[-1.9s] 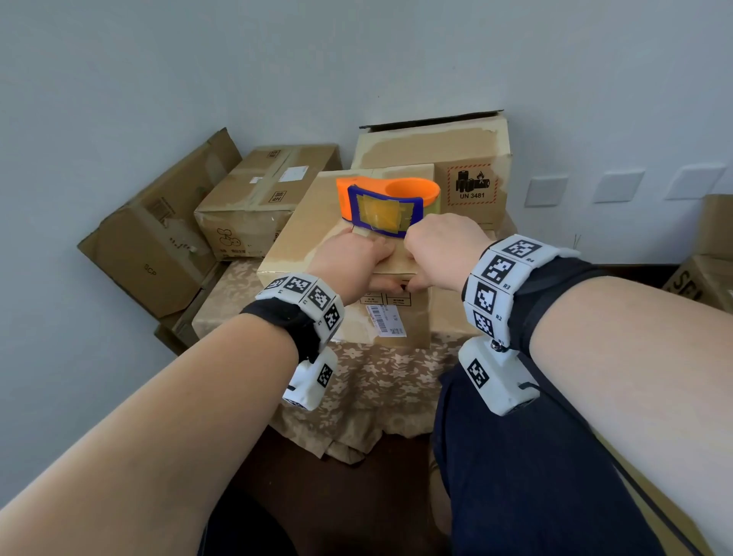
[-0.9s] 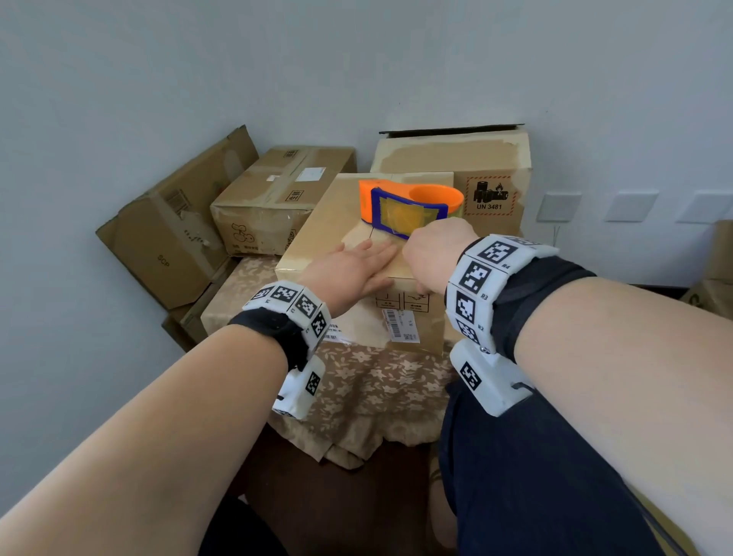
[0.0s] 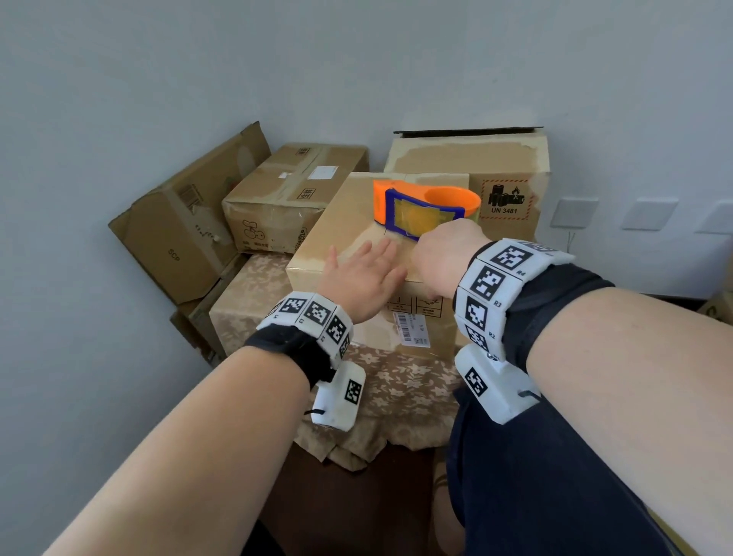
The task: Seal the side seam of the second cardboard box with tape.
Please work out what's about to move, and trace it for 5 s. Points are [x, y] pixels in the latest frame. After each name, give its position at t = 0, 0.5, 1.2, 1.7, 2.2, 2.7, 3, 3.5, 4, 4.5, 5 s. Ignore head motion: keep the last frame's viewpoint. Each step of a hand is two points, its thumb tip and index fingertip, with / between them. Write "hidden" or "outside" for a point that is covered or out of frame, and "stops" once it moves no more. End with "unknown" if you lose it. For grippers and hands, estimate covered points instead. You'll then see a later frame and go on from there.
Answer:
PICO cardboard box: [380, 258] [380, 258] [380, 258] [380, 258] [380, 258] [380, 258] [380, 258] [380, 258] [375, 265] [377, 276] [388, 282]
left hand: [399, 265]/[394, 240] [345, 254]/[328, 232] [413, 267]/[403, 238] [448, 308]/[443, 255] [352, 292]/[339, 248] [325, 273]/[313, 248] [333, 266]/[307, 247] [432, 274]/[385, 254] [462, 287]/[385, 256] [363, 326]/[347, 283] [283, 311]/[320, 270]
right hand: [426, 274]/[439, 272] [431, 274]/[439, 271] [434, 303]/[465, 277] [441, 317]/[444, 269] [386, 316]/[361, 267] [359, 318]/[322, 264] [389, 326]/[349, 279] [459, 276]/[484, 284] [461, 277]/[473, 289] [475, 260]/[481, 274] [478, 251]/[482, 238]

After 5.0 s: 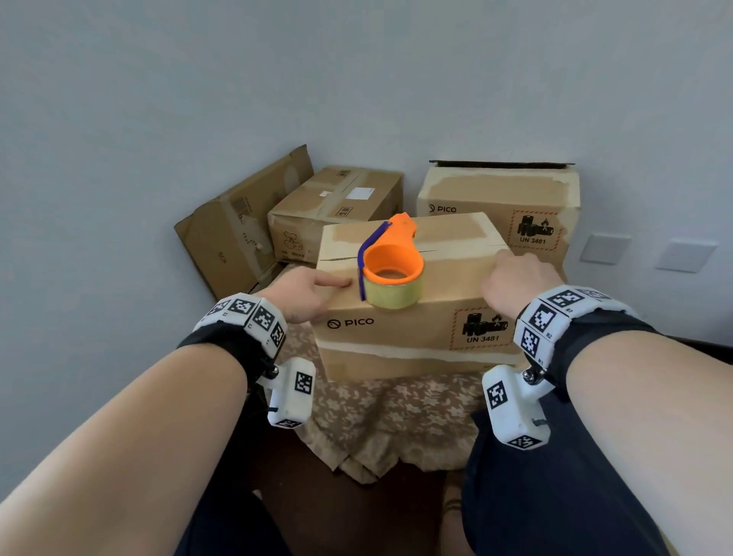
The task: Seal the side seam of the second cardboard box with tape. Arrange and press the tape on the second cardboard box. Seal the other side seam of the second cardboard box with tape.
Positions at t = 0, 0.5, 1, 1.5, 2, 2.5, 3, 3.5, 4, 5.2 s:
PICO cardboard box: [415, 298] [464, 291] [453, 285] [435, 287] [435, 290] [444, 297] [457, 299] [444, 299] [436, 292] [432, 293]
orange and blue tape dispenser: [391, 263] [391, 263] [391, 263] [391, 263] [391, 263] [391, 263] [391, 263] [391, 263] [391, 263] [483, 187]
left hand: [318, 314]/[354, 281] [376, 285]/[368, 260] [410, 278]/[384, 262] [419, 286]/[381, 283] [417, 293]/[389, 295] [418, 291]/[408, 284] [405, 284]/[400, 271] [417, 321]/[381, 264] [403, 294]/[350, 231] [402, 217]/[420, 247]
right hand: [502, 275]/[507, 264] [555, 295]/[565, 278] [497, 288]/[503, 302] [497, 276]/[513, 258] [479, 269]/[515, 242] [483, 269]/[515, 256] [483, 294]/[528, 270] [456, 316]/[491, 264] [452, 310]/[483, 263] [510, 176]/[449, 199]

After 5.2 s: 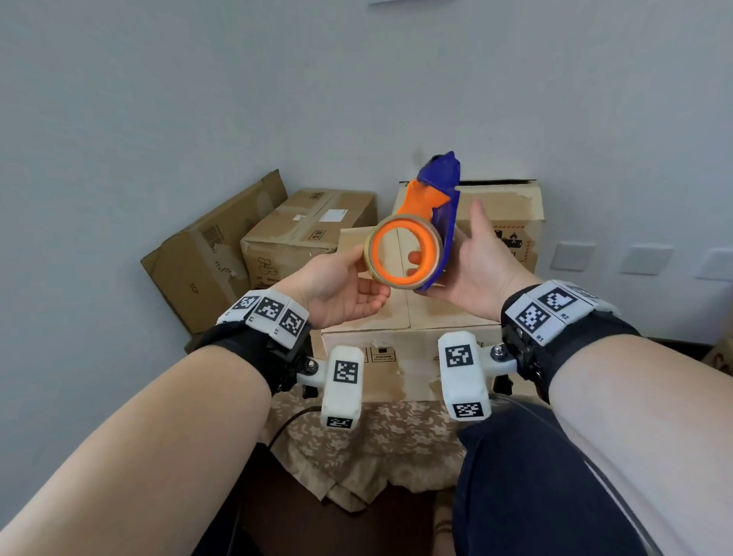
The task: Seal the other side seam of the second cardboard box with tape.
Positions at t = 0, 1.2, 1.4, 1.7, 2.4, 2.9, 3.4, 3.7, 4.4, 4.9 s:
orange and blue tape dispenser: [417, 229] [388, 280] [384, 278] [386, 287] [399, 315] [395, 315] [379, 320] [362, 327] [351, 331] [350, 329]
left hand: [365, 244]/[385, 273] [327, 278]/[335, 275] [321, 280]/[327, 282] [314, 286]/[319, 292] [299, 327]/[302, 338] [298, 334]/[303, 349] [303, 342]/[306, 356] [306, 343]/[310, 359] [319, 368]/[318, 379] [299, 344]/[310, 347]
right hand: [466, 200]/[411, 223] [397, 232]/[417, 279] [382, 238]/[415, 270] [378, 252]/[414, 281] [376, 283]/[420, 292] [377, 283]/[418, 289] [334, 312]/[358, 309] [328, 324]/[307, 329] [333, 358]/[305, 337] [335, 354]/[305, 336]

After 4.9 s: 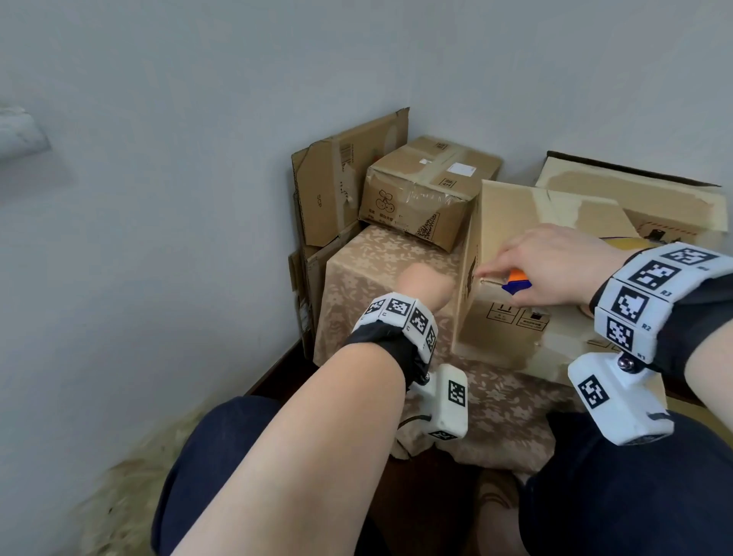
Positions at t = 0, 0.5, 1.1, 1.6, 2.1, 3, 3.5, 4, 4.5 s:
PICO cardboard box: [547, 282] [547, 282] [547, 282] [547, 282] [547, 282] [547, 282] [547, 282] [547, 282] [541, 268]
orange and blue tape dispenser: [534, 275] [533, 273] [549, 270] [574, 261] [570, 251] [659, 278] [657, 278] [641, 276] [583, 268]
left hand: [444, 279]/[448, 286] [465, 240]/[490, 277] [508, 297]/[499, 257] [477, 270]/[498, 256] [484, 275]/[491, 254] [476, 266]/[484, 237] [526, 314]/[540, 243] [535, 315]/[550, 240] [501, 305]/[519, 227]
right hand: [496, 298]/[462, 271] [510, 298]/[477, 254] [532, 294]/[497, 242] [586, 275]/[565, 225] [569, 230]/[573, 210] [662, 241]/[720, 268] [659, 241]/[704, 270] [645, 238]/[645, 267] [596, 221]/[603, 249]

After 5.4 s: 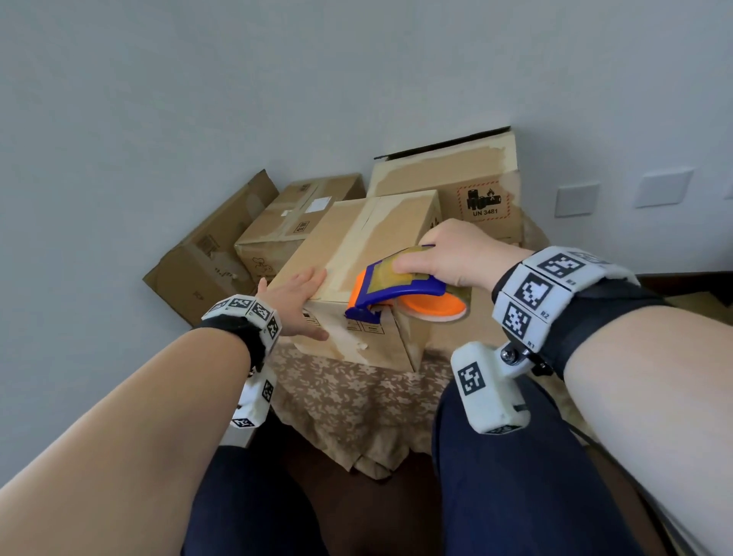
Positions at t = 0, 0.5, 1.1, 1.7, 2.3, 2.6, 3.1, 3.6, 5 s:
orange and blue tape dispenser: [404, 287] [399, 289] [380, 298] [418, 307] [408, 315] [397, 321] [434, 332] [439, 347] [409, 331]
left hand: [331, 334]/[324, 266] [362, 343]/[356, 265] [344, 340]/[340, 266] [344, 340]/[337, 266] [351, 295]/[346, 273] [365, 274]/[359, 268] [373, 279]/[360, 280] [369, 299]/[357, 270] [356, 318]/[363, 259]
right hand: [393, 264]/[434, 267] [387, 266]/[427, 271] [379, 279]/[418, 285] [417, 289]/[454, 298] [405, 291]/[440, 313] [394, 300]/[436, 320] [430, 313]/[470, 332] [427, 319]/[464, 344] [403, 298]/[425, 299]

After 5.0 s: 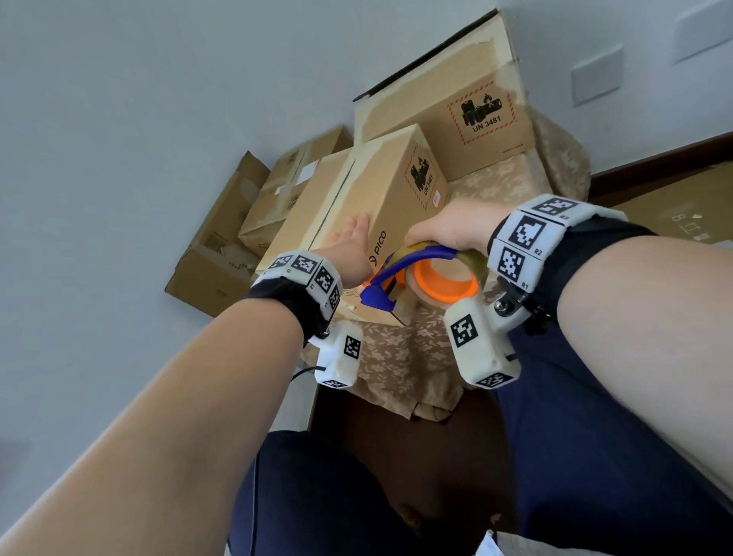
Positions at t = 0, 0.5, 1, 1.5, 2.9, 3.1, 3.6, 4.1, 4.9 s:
orange and blue tape dispenser: [421, 275] [415, 258] [416, 251] [419, 269] [337, 190] [352, 180] stops
right hand: [407, 242]/[431, 237] [400, 231]/[422, 234] [394, 230]/[417, 216] [386, 244]/[401, 234] [351, 185]/[342, 184] [332, 205]/[326, 212] [403, 263]/[357, 240] [395, 272]/[364, 236] [383, 266]/[371, 236]

